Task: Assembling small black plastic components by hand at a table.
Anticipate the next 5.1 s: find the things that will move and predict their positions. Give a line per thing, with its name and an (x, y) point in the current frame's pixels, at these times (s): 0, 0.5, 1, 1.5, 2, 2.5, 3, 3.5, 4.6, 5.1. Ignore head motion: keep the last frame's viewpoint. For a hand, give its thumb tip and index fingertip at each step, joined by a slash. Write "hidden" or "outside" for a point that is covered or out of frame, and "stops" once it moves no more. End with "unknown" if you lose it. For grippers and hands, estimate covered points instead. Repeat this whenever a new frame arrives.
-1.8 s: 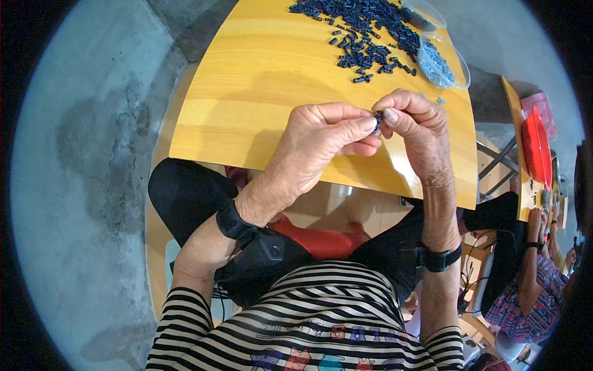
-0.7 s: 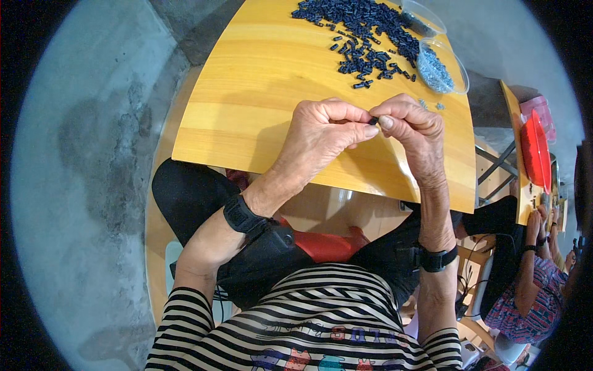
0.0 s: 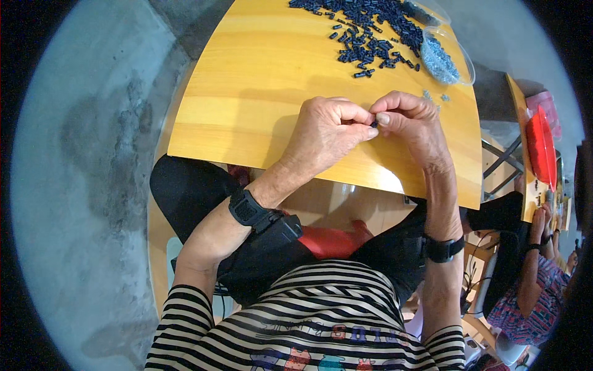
small black plastic component: (373, 122) (373, 127) (370, 132) (372, 132) (370, 134) (351, 138) hidden hidden (372, 133) (353, 135)
left hand: (372, 132)/(369, 125) (373, 136)/(370, 128) (364, 134)/(365, 127) (366, 135)/(366, 129) (366, 136)/(369, 131) (364, 140)/(362, 135) (363, 146)/(359, 132) (369, 148)/(360, 129) (364, 136)/(366, 128) (363, 140)/(360, 134)
right hand: (378, 116)/(373, 110) (375, 121)/(371, 114) (372, 129)/(364, 120) (400, 87)/(378, 87) (390, 55)/(352, 56) (345, 70)/(337, 71) (329, 80)/(327, 79) (316, 112)/(317, 80) (424, 40)/(345, 43) (357, 77)/(326, 76)

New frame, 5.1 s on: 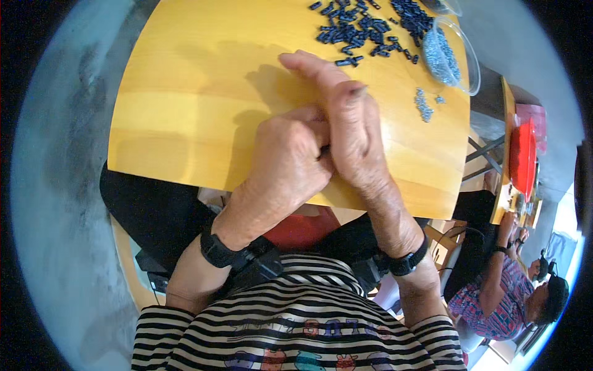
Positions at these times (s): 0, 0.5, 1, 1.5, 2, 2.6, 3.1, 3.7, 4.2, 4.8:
small black plastic component: (325, 149) (341, 140) (357, 176) (356, 182) (347, 199) (363, 201) hidden hidden hidden hidden
small black plastic component: (342, 62) (342, 62) (342, 62) (342, 62) (342, 62) (342, 62) (342, 62) (335, 61) (336, 69) (360, 104)
left hand: (338, 148)/(335, 140) (337, 144)/(335, 137) (350, 191)/(345, 184) (348, 196)/(348, 189) (343, 203)/(340, 205) (357, 204)/(359, 204) (358, 141)/(355, 135) (331, 64)/(332, 53) (331, 73)/(332, 65) (356, 108)/(360, 100)
right hand: (346, 87)/(299, 64) (437, 73)/(375, 48) (340, 198)/(344, 156) (336, 200)/(342, 168) (322, 224)/(334, 178) (339, 223)/(353, 186) (464, 186)/(475, 166) (476, 164)/(480, 153) (424, 157)/(429, 142) (366, 115)/(365, 109)

